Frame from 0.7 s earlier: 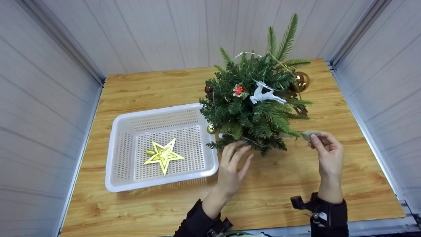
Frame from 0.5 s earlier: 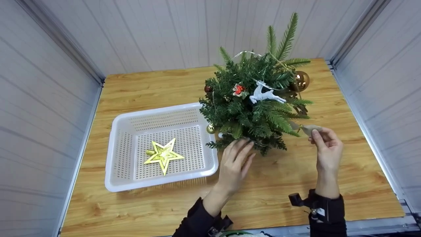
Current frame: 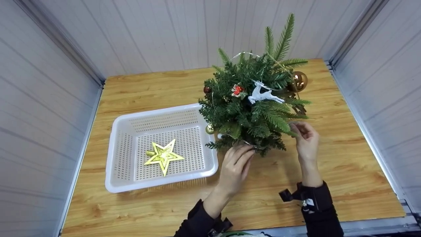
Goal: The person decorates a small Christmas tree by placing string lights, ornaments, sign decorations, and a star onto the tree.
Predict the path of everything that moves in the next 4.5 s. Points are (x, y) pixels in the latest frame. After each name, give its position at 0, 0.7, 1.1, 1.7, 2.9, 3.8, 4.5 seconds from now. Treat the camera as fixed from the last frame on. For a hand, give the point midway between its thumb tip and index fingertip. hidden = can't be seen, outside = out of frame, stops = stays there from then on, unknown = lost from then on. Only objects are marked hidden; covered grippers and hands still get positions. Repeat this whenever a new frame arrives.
burlap ribbon bow: (291, 126) (309, 126) (314, 131) (297, 134) (282, 134) (271, 132) (259, 130)
left hand: (251, 152) (254, 148) (267, 138) (258, 150) stops
right hand: (290, 124) (322, 128) (328, 134) (311, 137) (296, 131) (288, 133) (281, 124)

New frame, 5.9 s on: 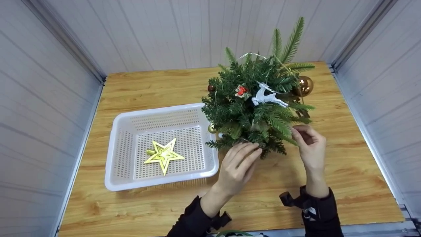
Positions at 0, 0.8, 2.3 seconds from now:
left hand: (257, 151) (190, 132) unknown
right hand: (289, 128) (300, 139) unknown

